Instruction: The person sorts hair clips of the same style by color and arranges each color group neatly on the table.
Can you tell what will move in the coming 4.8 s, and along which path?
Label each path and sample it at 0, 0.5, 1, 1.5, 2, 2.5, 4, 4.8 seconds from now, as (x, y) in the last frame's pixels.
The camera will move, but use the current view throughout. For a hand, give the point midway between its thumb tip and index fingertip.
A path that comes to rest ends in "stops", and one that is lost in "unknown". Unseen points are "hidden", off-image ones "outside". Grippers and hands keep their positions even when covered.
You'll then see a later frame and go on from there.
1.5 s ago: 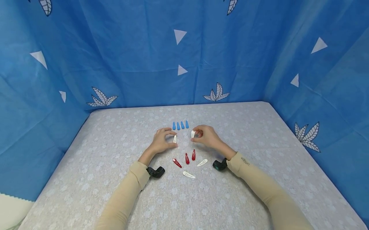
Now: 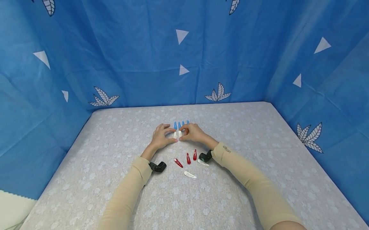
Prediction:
white snap hair clip: (203, 163) (203, 163) (203, 163) (203, 163) (203, 163) (203, 163) (203, 163) (198, 140)
right hand: (178, 135) (178, 136) (184, 135) (195, 142) (204, 156) (202, 164) (201, 167) (197, 143)

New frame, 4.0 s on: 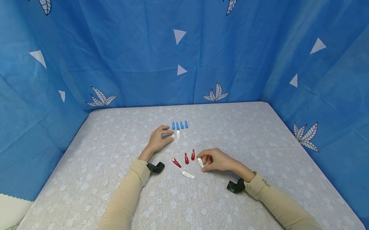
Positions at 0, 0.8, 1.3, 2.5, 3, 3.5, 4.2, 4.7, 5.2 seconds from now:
white snap hair clip: (201, 163) (196, 140) (189, 130) (184, 132) stops
right hand: (199, 166) (195, 143) (188, 132) (182, 133) (181, 134) (181, 135) (182, 134) (188, 136) (191, 144)

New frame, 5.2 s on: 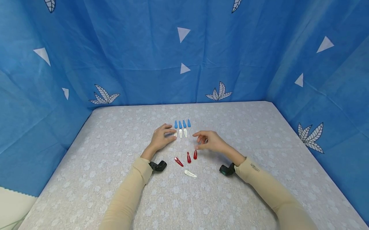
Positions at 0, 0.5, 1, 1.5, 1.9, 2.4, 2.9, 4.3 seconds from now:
right hand: (194, 143) (193, 155) (190, 167) (189, 174) (189, 177) stops

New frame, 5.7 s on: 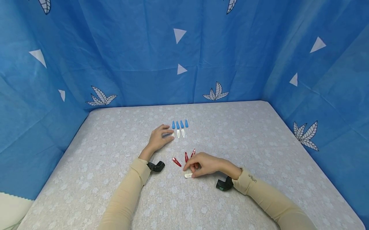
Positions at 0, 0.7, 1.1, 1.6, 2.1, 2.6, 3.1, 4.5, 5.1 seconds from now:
white snap hair clip: (189, 176) (188, 171) (188, 171) (190, 170) (191, 172) (192, 172) (192, 172) (195, 133) (190, 126)
right hand: (187, 177) (186, 174) (186, 173) (187, 174) (189, 177) (190, 177) (190, 177) (194, 136) (189, 127)

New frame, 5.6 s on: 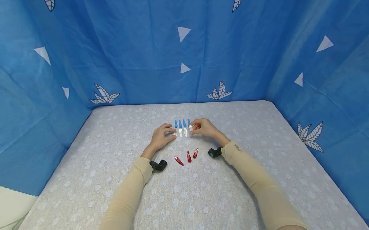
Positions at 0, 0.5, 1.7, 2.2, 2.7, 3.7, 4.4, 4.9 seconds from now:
right hand: (190, 130) (189, 131) (189, 132) (197, 136) (198, 143) (196, 153) stops

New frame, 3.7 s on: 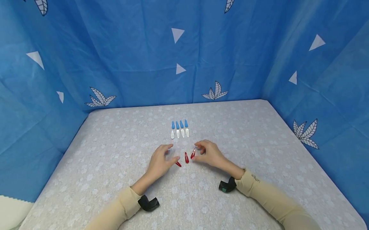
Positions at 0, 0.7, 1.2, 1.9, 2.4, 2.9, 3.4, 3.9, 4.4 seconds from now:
red snap hair clip: (178, 164) (176, 162) (176, 162) (175, 160) (175, 160) (172, 154) (171, 145) stops
red snap hair clip: (193, 153) (193, 154) (193, 154) (193, 153) (193, 153) (194, 147) (187, 143) (180, 142) (178, 143)
left hand: (175, 152) (178, 164) (178, 164) (176, 164) (176, 162) (173, 157) (171, 147) stops
right hand: (193, 153) (192, 155) (192, 156) (192, 156) (192, 155) (192, 149) (185, 143) (177, 143) (176, 145)

